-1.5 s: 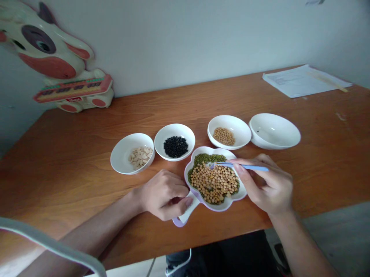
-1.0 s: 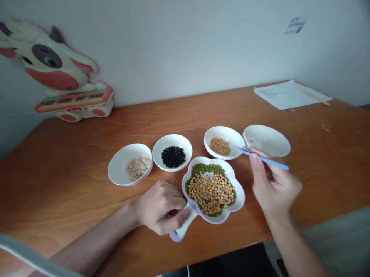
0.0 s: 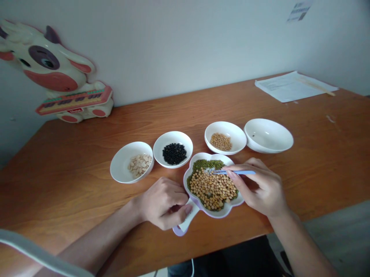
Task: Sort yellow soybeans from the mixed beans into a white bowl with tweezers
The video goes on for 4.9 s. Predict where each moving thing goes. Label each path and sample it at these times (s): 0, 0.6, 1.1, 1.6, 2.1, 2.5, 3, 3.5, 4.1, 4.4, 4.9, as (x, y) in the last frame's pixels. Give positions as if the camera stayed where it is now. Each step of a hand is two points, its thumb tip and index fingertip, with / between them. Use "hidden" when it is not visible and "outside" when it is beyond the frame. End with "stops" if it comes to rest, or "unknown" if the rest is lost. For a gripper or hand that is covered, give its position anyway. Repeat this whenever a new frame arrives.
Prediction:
blue tweezers: (234, 172) (233, 172) (261, 153) (234, 174) (231, 173) (256, 165) (236, 169) (223, 168) stops
right hand: (231, 173)/(225, 171) (231, 174)/(224, 171) (249, 156)/(248, 146) (230, 174)/(223, 171) (228, 175)/(222, 171) (243, 164)/(239, 157) (231, 171)/(226, 164) (221, 170)/(214, 165) (219, 170)/(212, 166) (220, 171)/(213, 166) (222, 170)/(215, 167)

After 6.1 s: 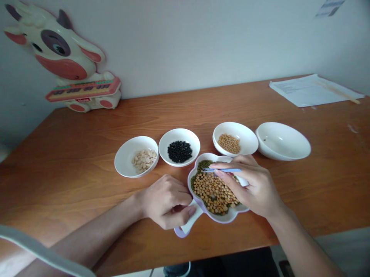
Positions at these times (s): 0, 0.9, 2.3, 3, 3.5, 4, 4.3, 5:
blue tweezers: (223, 170) (277, 154) hidden (222, 175) (233, 169) (222, 178) (219, 177) (218, 177)
right hand: (219, 171)/(211, 168) (260, 157)/(261, 143) unknown

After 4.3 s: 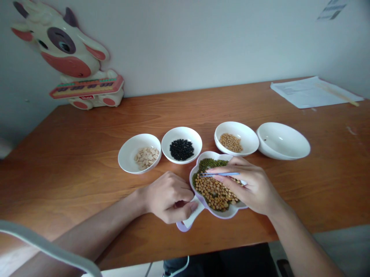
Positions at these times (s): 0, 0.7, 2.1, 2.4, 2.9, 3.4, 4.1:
blue tweezers: (221, 174) (220, 174) (219, 175) (219, 176) (223, 174) (258, 163) (218, 180)
right hand: (217, 175)/(209, 172) (216, 176)/(207, 172) (215, 177)/(206, 173) (215, 177)/(207, 172) (220, 175)/(210, 170) (245, 165)/(245, 150) (215, 181)/(205, 177)

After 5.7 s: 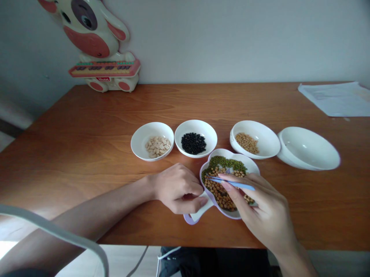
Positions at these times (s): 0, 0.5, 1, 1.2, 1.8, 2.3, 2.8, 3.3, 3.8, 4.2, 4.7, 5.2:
blue tweezers: (232, 183) (236, 184) (291, 155) (252, 172) (239, 173) (251, 170) (242, 173) (267, 171) (246, 173) (242, 172) (301, 154) (238, 173)
right hand: (227, 186)/(220, 179) (231, 186)/(224, 177) (276, 160)/(280, 146) (245, 175)/(240, 167) (233, 176)/(227, 170) (244, 175)/(239, 166) (237, 177)/(232, 170) (255, 172)/(253, 161) (239, 176)/(234, 169) (238, 176)/(231, 169) (281, 160)/(286, 144) (233, 175)/(227, 168)

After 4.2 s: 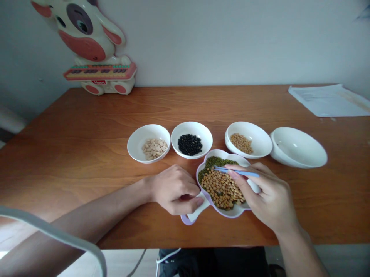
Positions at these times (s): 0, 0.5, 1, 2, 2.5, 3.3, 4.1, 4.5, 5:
blue tweezers: (236, 172) (289, 152) (233, 172) (234, 171) (239, 168) (294, 153) (288, 174) (282, 176) (281, 181)
left hand: (201, 201)/(182, 204) (200, 201)/(182, 203) (201, 201)/(182, 203) (200, 201)/(182, 203) (200, 201)/(182, 204) (201, 201)/(182, 203) (203, 200)/(181, 203) (207, 193)/(185, 203) (211, 199)/(184, 206)
right hand: (232, 175)/(226, 169) (272, 158)/(276, 143) (228, 175)/(222, 168) (230, 176)/(223, 168) (234, 172)/(228, 165) (276, 156)/(277, 144) (292, 176)/(270, 166) (286, 180)/(261, 170) (288, 184)/(263, 175)

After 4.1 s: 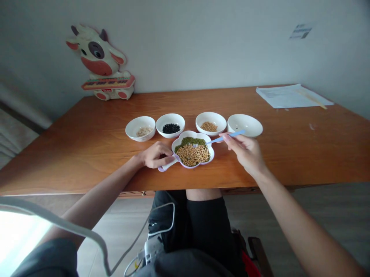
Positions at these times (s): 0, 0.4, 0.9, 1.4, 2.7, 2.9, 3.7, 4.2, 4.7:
blue tweezers: (225, 138) (223, 140) (223, 143) (224, 142) (241, 141) (246, 140) (253, 142) (248, 140) (240, 145)
left hand: (174, 160)/(161, 164) (176, 153)/(163, 163) (178, 156)/(163, 166) (176, 166)/(171, 172) (178, 166)/(174, 167) (180, 156)/(167, 166) (188, 152)/(176, 159) (188, 150)/(178, 159) (185, 151)/(175, 157)
right hand: (224, 136)/(218, 136) (221, 139)/(213, 139) (223, 142)/(215, 143) (222, 144)/(217, 141) (238, 142)/(233, 139) (242, 142)/(239, 140) (242, 142)/(240, 135) (239, 143)/(238, 134) (230, 148)/(225, 145)

